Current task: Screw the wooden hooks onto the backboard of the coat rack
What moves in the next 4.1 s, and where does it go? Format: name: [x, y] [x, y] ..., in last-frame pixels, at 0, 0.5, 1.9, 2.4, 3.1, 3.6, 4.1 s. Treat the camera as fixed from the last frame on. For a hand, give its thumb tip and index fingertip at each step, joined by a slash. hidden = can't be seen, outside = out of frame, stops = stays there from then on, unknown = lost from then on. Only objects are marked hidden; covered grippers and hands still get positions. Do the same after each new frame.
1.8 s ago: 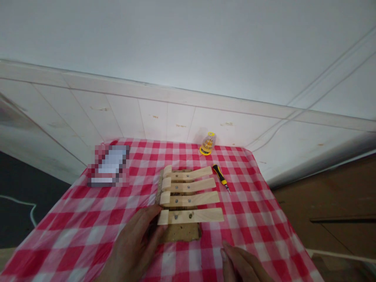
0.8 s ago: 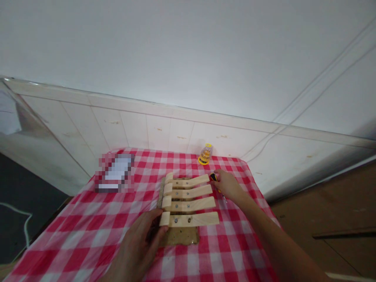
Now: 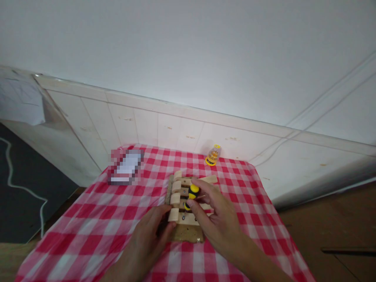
right hand: [192, 200]/[189, 181] [190, 203]/[187, 184] [194, 204]/[186, 189] [189, 204]/[184, 188] [191, 204]/[185, 190] [192, 203]/[185, 187] [192, 203]/[185, 185]

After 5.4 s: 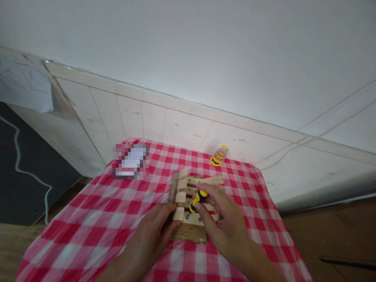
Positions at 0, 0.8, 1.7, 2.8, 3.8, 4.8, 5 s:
right hand: [199, 202]/[195, 186] [196, 204]/[191, 190] [197, 201]/[192, 189] [198, 203]/[191, 188] [196, 206]/[187, 190] [190, 208]/[183, 191] [198, 210]/[186, 190]

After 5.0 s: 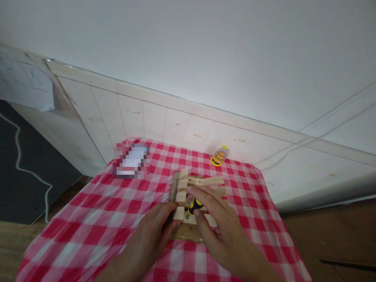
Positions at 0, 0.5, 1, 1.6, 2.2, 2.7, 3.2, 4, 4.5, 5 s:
yellow and black screwdriver: [195, 206] [194, 204] [196, 205] [194, 207] [221, 205] [221, 216] [219, 216] [221, 218] [221, 220] [218, 217]
wooden coat rack with four hooks: [193, 206] [193, 206] [195, 212] [194, 224] [199, 217] [197, 212] [200, 216] [200, 218] stops
left hand: [174, 218]/[179, 206] [174, 218]/[178, 207] [172, 220]/[177, 207] [190, 248]/[202, 238] [199, 243]/[208, 228] [198, 245]/[204, 232] [200, 243]/[205, 232] [203, 241]/[205, 226] [203, 240]/[204, 224] [205, 239]/[206, 222]
right hand: [199, 210]/[187, 190] [195, 209]/[187, 192] [197, 208]/[191, 189] [192, 207]/[190, 188] [219, 204]/[228, 187] [219, 217]/[228, 203] [220, 217]/[223, 201] [219, 217]/[224, 205] stops

